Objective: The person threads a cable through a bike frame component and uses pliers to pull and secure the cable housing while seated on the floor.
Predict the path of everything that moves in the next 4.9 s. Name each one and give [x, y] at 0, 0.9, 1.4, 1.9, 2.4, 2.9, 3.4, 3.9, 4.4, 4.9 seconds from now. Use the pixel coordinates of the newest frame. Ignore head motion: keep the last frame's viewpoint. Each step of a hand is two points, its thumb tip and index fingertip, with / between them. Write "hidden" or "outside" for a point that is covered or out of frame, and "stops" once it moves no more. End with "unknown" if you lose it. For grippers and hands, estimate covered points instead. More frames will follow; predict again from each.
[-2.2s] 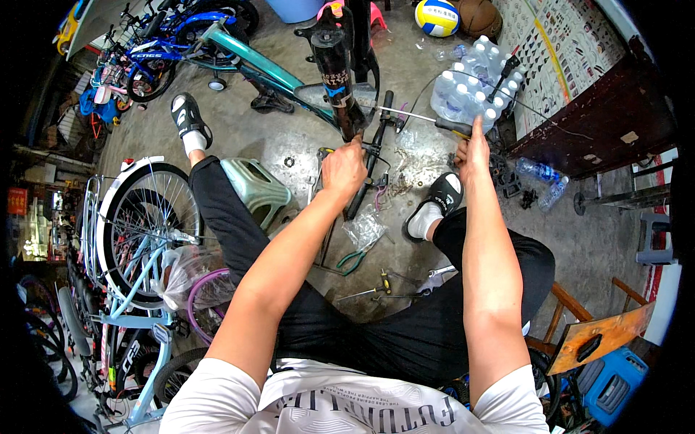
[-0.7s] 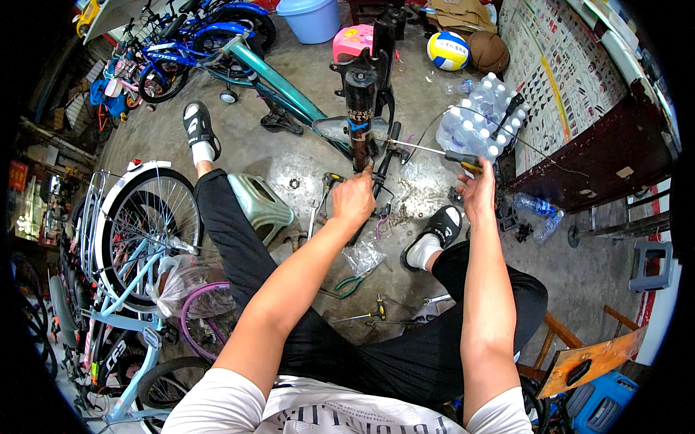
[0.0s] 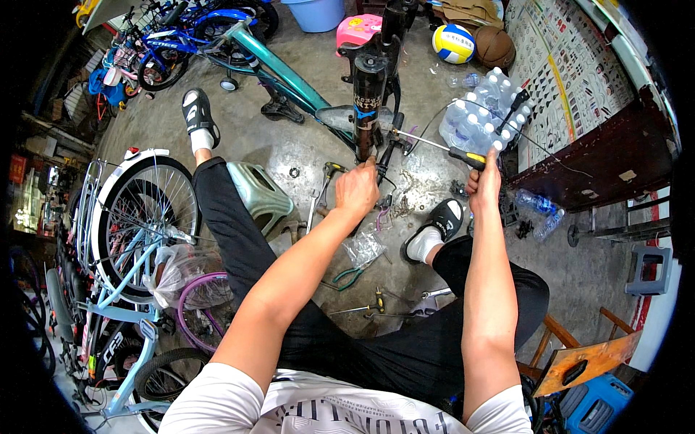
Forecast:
yellow and black screwdriver: [447, 150] [448, 147] [447, 144] [458, 152] [415, 183] [411, 176] [407, 172] [412, 173] [407, 171] [413, 178]
small metal wrench: [374, 155] [373, 152] [374, 154] [374, 155] [366, 237] [359, 233] [356, 237] [361, 234] [356, 245] hidden
left hand: [372, 172]/[372, 161] [375, 173]/[372, 160] [379, 174]/[373, 160] [379, 177]/[373, 170] [364, 251]/[361, 242] [358, 251]/[357, 243] [353, 256]/[352, 246] [356, 252]/[355, 242] [357, 257]/[354, 250] [381, 201]/[377, 184]
right hand: [491, 153]/[475, 153] [491, 151]/[480, 153] [490, 145]/[485, 147] [498, 147]/[503, 150] [410, 131]/[412, 136] [400, 128]/[404, 135] stops

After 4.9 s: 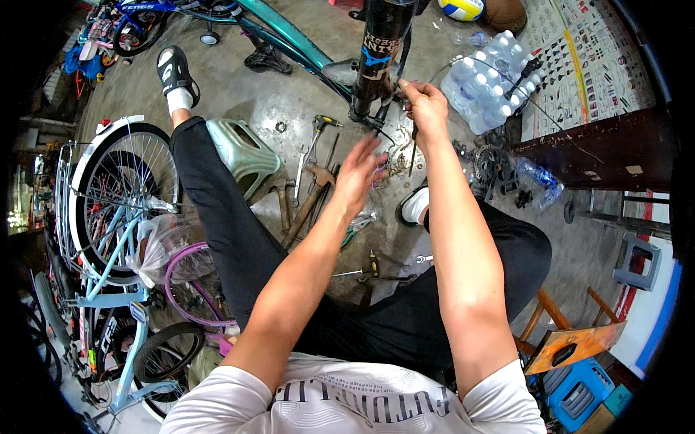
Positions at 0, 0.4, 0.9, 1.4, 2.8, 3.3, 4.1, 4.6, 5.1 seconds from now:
yellow and black screwdriver: [415, 137] [419, 138] [421, 99] hidden [418, 131] [414, 131] [417, 133] [471, 144] [447, 199]
grey plastic mudguard: [346, 72] [346, 72] [346, 72] [346, 72] [346, 72] [346, 72] [337, 68] [275, 86] hidden
small metal bolt with nut: hidden hidden hidden hidden [420, 96] [397, 80] [404, 85] [447, 79] [418, 148]
left hand: [378, 161]/[373, 141] [402, 115]/[395, 92] [402, 114]/[398, 92] [401, 114]/[396, 90] [402, 110]/[394, 84] [383, 100]/[391, 90] [340, 77]/[340, 86] [282, 91]/[291, 98] [344, 163]/[354, 158]
right hand: [402, 83]/[405, 89] [405, 79]/[404, 90] [403, 82]/[404, 89] [402, 86]/[404, 90] [426, 87]/[426, 85] [401, 79]/[401, 85] [408, 82]/[403, 85] [460, 86]/[447, 82] [426, 160]/[420, 149]

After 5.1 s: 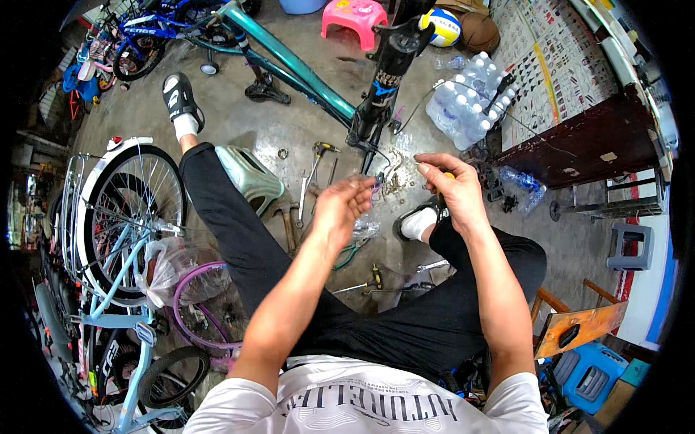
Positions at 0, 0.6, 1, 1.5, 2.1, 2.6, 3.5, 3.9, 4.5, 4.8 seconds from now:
yellow and black screwdriver: [443, 197] [415, 187] [407, 188] [405, 191] [399, 189] hidden hidden hidden [356, 277] [356, 277]
small metal bolt with nut: [416, 159] [373, 179] [371, 179] [371, 179] [375, 182] [374, 182] [376, 183] [369, 178] hidden hidden
left hand: [353, 179]/[360, 175] [349, 171]/[364, 172] [354, 170]/[368, 174] [355, 173]/[364, 177] [366, 176]/[370, 177] [364, 176]/[369, 179] [366, 178]/[372, 181] [365, 175]/[372, 178] [333, 207]/[335, 212] [337, 219]/[339, 223]
right hand: [423, 168]/[418, 161] [386, 182]/[387, 174] [384, 183]/[385, 175] [382, 184]/[385, 176] [381, 177]/[391, 182] [378, 181]/[387, 185] [377, 177]/[389, 184] [374, 181]/[389, 183] [532, 303]/[526, 316] [477, 333]/[473, 343]

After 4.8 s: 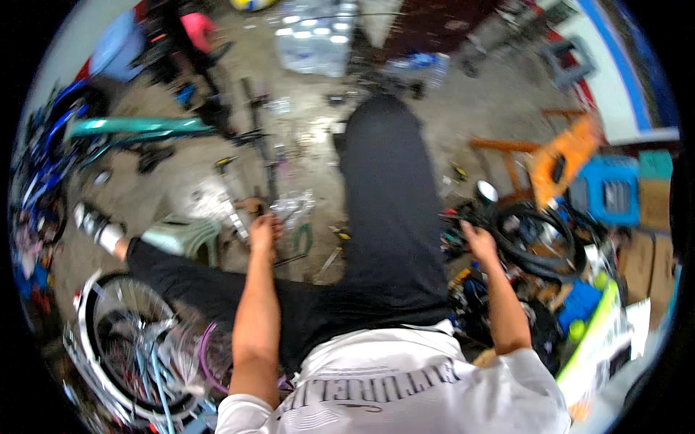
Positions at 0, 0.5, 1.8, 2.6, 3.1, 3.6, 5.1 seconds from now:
black brake cable: hidden hidden [268, 109] [296, 163] [317, 191] [343, 218] [265, 62]
left hand: [272, 213]/[277, 215] [262, 188]/[291, 180] [251, 170]/[265, 169] [311, 175]/[313, 175] [251, 155]/[263, 156] [281, 177]/[290, 182] [281, 154]/[280, 150]
right hand: [469, 222]/[473, 233] [293, 195]/[293, 178] [313, 110]/[311, 97] [284, 132]/[276, 119] [299, 124]/[291, 110] [303, 130]/[295, 116] outside/[271, 5]

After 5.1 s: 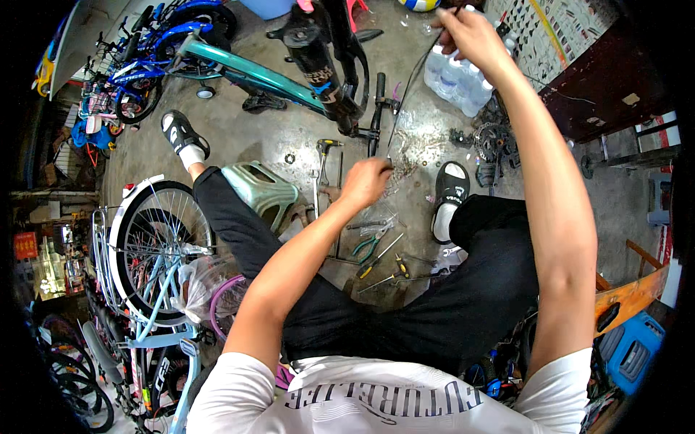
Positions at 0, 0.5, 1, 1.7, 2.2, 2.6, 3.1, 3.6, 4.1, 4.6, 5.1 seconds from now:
black brake cable: [410, 81] [410, 82] [410, 86] [410, 85] [407, 81] [422, 92] [436, 101] stops
left hand: [387, 174]/[388, 169] [379, 162]/[379, 156] [387, 159]/[384, 152] [387, 159]/[385, 152] [383, 158]/[383, 154] [377, 164]/[376, 164] [379, 168]/[380, 169] [380, 167]/[380, 166] [382, 167]/[382, 166] [384, 166]/[381, 167] [386, 172]/[380, 168]
right hand: [438, 13]/[436, 26] [477, 18]/[468, 30] [472, 18]/[463, 31] [479, 21]/[469, 35] [481, 30]/[471, 41] [414, 158]/[416, 161] [386, 160]/[383, 162] [383, 160]/[383, 163] stops

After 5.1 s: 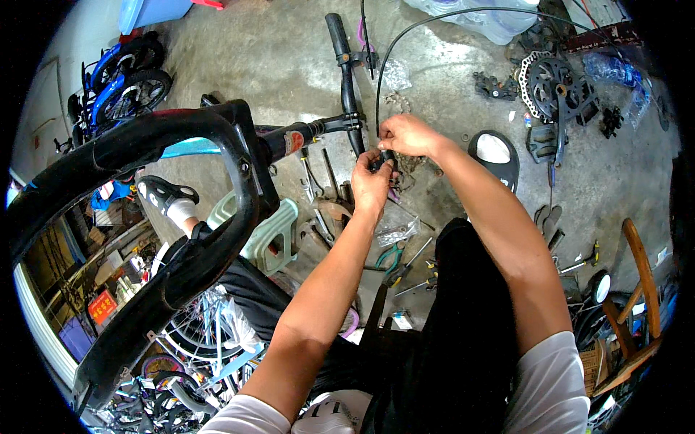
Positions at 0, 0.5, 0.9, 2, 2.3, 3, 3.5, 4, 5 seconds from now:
black brake cable: [434, 18] [432, 18] [431, 18] [432, 19] [432, 19] [434, 25] [435, 24] [434, 25] [424, 30]
left hand: [390, 161]/[382, 154] [385, 161]/[382, 153] [376, 153]/[377, 148] [380, 143]/[373, 144] [382, 144]/[373, 140] [383, 143]/[372, 138] [384, 142]/[372, 141] [380, 143]/[373, 145] [363, 162]/[368, 160]
right hand: [378, 149]/[385, 139] [379, 147]/[385, 140] [391, 143]/[387, 141] [391, 151]/[390, 150] [390, 151]/[391, 151] [389, 150]/[392, 150] [385, 150]/[391, 151] [388, 147]/[390, 146] [381, 144]/[386, 139]

